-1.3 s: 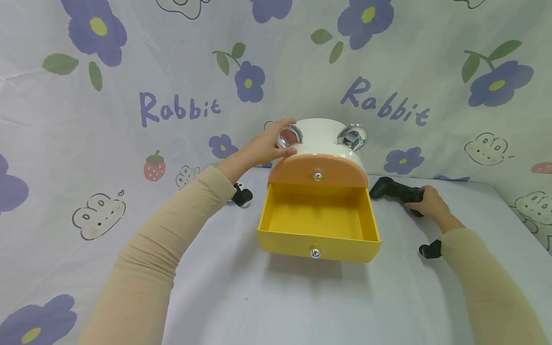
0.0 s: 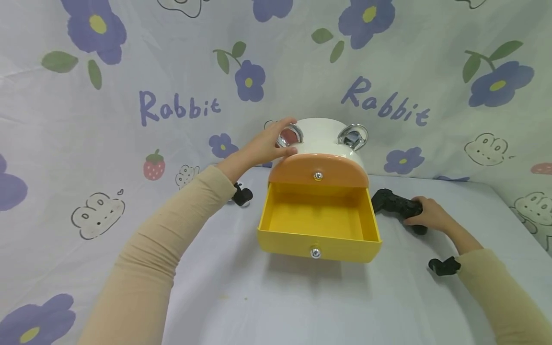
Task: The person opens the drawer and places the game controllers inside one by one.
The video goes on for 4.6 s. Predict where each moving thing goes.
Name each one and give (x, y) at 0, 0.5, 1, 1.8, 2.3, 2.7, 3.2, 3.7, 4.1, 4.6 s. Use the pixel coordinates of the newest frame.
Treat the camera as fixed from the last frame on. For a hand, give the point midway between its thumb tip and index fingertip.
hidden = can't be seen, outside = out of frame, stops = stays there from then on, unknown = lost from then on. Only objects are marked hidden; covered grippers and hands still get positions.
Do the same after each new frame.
black game controller: (400, 206) (408, 206) (418, 198) (419, 182) (396, 182) (373, 185) (346, 184) (329, 189) (324, 198) (319, 208)
right hand: (402, 212) (411, 211) (422, 206) (426, 190) (400, 190) (378, 194) (352, 193) (336, 198) (330, 204) (324, 214)

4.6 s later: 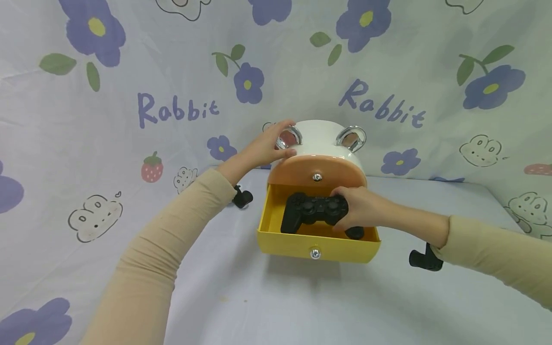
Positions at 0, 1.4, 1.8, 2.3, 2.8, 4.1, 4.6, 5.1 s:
yellow drawer: (318, 229) (318, 229) (318, 229) (318, 229) (318, 229) (318, 229) (319, 227) (317, 214)
right hand: (323, 215) (319, 216) (322, 213) (328, 208) (318, 232) (303, 261) (303, 256) (300, 240)

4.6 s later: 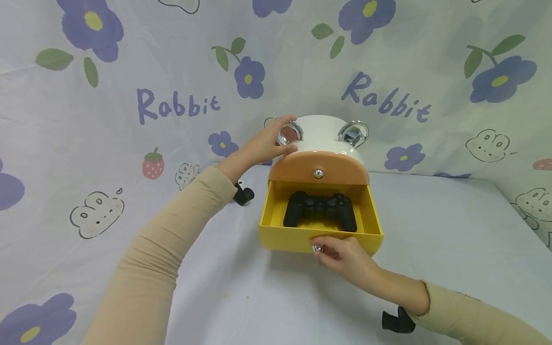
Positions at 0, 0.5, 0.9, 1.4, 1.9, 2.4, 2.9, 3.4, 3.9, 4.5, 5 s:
yellow drawer: (320, 224) (318, 211) (317, 199) (318, 193) stops
left hand: (288, 132) (288, 132) (288, 133) (288, 133) (288, 133) (288, 133) (288, 133) (288, 133) (288, 132) (286, 129) (266, 130)
right hand: (303, 254) (301, 237) (301, 220) (301, 206) (303, 200) (303, 201) (313, 192) (330, 151) (330, 130) (328, 135) (329, 136)

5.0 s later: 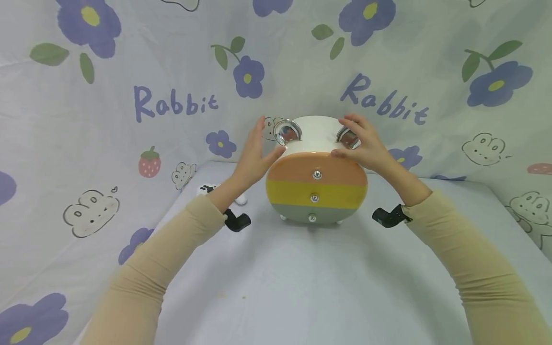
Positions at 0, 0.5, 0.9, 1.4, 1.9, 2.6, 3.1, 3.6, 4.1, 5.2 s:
green drawer: (312, 216) (312, 216) (312, 216) (313, 215) (315, 215) (316, 215) (315, 219) (316, 228) (315, 234) (314, 241)
left hand: (265, 130) (296, 209) (307, 225) (307, 221) (307, 221) (307, 221) (307, 231) (306, 246) (307, 256) (305, 266)

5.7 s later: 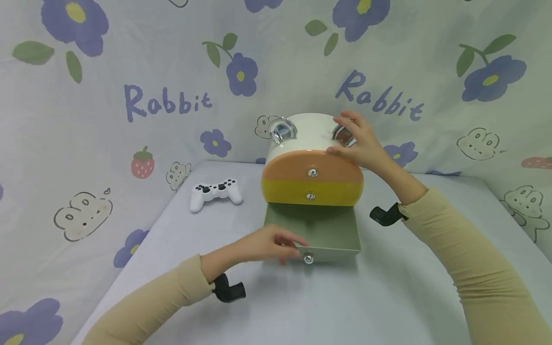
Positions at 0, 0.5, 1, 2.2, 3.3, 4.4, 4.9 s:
white game controller: (216, 191) (216, 191) (216, 191) (220, 192) (221, 189) (237, 203) (255, 210)
left hand: (294, 252) (240, 165) (210, 160) (203, 195) (204, 192) (221, 205) (239, 212)

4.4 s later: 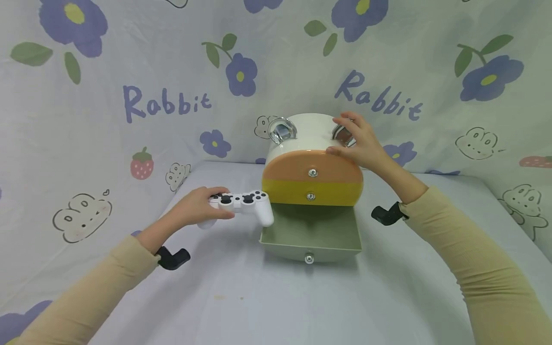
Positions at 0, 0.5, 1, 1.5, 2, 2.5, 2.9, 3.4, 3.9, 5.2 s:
white game controller: (237, 203) (256, 210) (286, 214) (303, 219) (310, 223) stops
left hand: (221, 206) (239, 212) (269, 217) (286, 219) (293, 222) (296, 223) (295, 221) (295, 223) (295, 223) (289, 218)

